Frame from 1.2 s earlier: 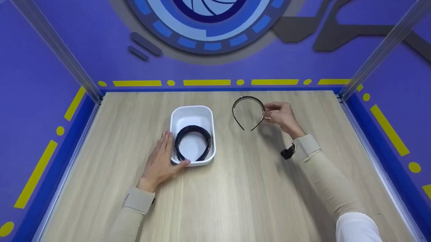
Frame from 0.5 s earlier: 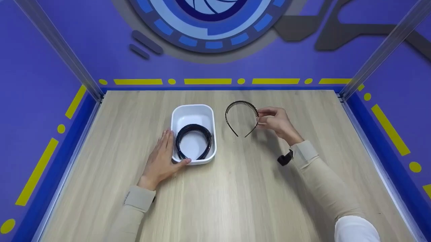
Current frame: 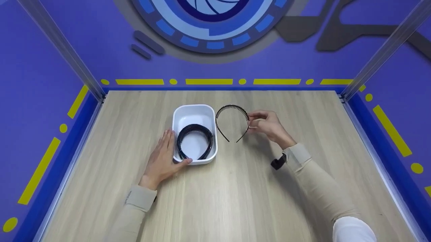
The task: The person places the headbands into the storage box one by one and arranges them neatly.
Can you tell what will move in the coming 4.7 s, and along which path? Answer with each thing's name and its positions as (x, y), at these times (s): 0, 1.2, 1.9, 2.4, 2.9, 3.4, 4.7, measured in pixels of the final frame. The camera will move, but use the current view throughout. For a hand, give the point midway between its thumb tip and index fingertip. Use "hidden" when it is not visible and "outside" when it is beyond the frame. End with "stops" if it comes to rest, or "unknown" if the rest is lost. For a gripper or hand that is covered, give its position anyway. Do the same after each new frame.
black toothed headband: (232, 122) (208, 132) (200, 134) (195, 138) stops
right hand: (250, 122) (226, 132) (218, 133) (214, 136) (211, 137) (212, 138) (221, 133)

